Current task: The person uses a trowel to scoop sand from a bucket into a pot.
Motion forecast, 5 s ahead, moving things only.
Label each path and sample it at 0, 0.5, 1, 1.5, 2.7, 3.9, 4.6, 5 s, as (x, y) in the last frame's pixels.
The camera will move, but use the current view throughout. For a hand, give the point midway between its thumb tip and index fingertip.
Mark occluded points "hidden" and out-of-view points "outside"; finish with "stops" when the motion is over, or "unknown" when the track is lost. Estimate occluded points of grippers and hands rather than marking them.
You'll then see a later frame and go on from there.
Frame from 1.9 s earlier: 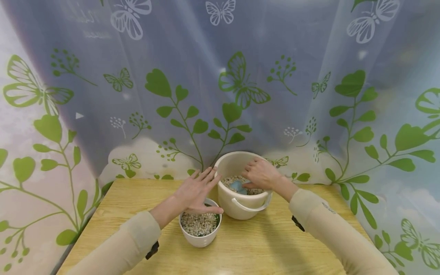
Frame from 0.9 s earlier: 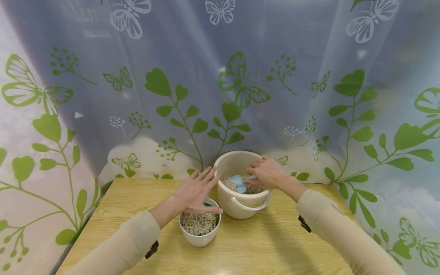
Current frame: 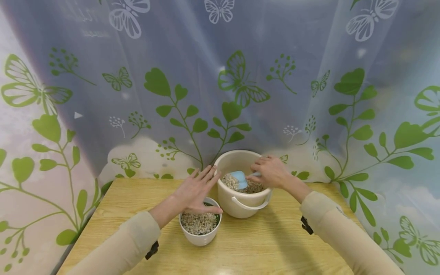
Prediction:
light blue plastic trowel: (240, 180) (241, 178) (242, 177) (243, 174) (236, 172) (219, 186) (216, 192) (215, 193)
right hand: (249, 174) (250, 172) (251, 172) (253, 170) (247, 169) (230, 179) (227, 183) (225, 183)

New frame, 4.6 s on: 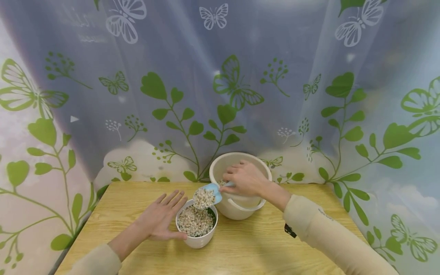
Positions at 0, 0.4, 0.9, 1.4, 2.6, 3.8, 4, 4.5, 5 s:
light blue plastic trowel: (212, 193) (211, 195) (211, 194) (212, 194) (208, 198) (217, 189) (221, 186) (234, 176) (249, 172)
right hand: (223, 184) (221, 185) (221, 184) (222, 184) (216, 186) (227, 177) (232, 174) (247, 166) (258, 163)

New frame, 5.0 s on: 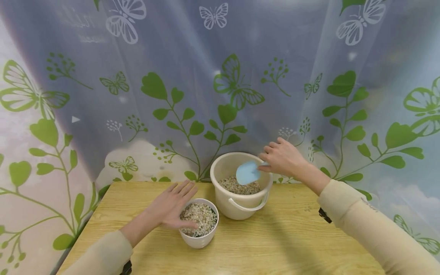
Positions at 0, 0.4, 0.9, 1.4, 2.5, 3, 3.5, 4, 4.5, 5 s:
light blue plastic trowel: (250, 172) (254, 173) (257, 174) (256, 174) (252, 177) (248, 180) (241, 184) (238, 184) (235, 184) (235, 181)
left hand: (199, 201) (208, 193) unknown
right hand: (259, 163) (261, 164) (260, 165) (258, 165) (253, 167) (249, 169) (244, 175) stops

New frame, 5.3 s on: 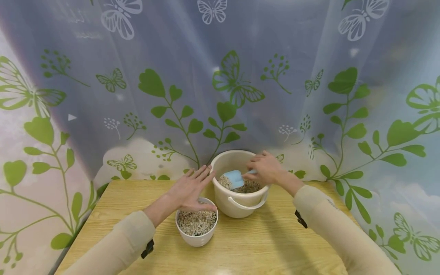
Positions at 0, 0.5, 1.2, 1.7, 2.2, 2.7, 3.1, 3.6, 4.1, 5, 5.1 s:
light blue plastic trowel: (235, 179) (238, 177) (240, 176) (238, 178) (237, 185) (233, 193) (230, 200) (224, 206) (221, 207) stops
right hand: (245, 173) (250, 173) (251, 172) (251, 175) (250, 180) (248, 187) (243, 192) (236, 196) (233, 197) stops

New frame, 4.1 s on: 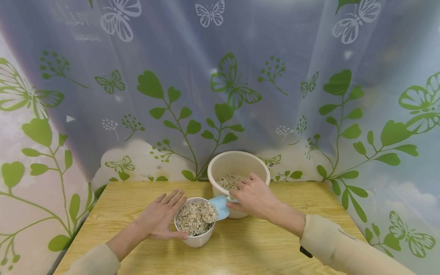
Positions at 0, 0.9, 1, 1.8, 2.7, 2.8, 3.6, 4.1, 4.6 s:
light blue plastic trowel: (219, 207) (218, 207) (218, 207) (218, 204) (217, 203) (217, 203) (215, 202) (215, 199) (217, 197)
right hand: (231, 197) (228, 196) (228, 195) (228, 194) (226, 193) (225, 192) (224, 186) (222, 181) (224, 179)

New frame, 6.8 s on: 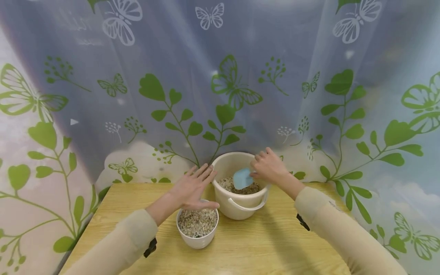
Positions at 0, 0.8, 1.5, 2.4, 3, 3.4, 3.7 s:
light blue plastic trowel: (244, 178) (239, 179) (233, 180) (230, 182) (231, 183) (232, 183) (234, 181)
right hand: (251, 170) (245, 172) (240, 171) (237, 176) (239, 177) (241, 176) (245, 175)

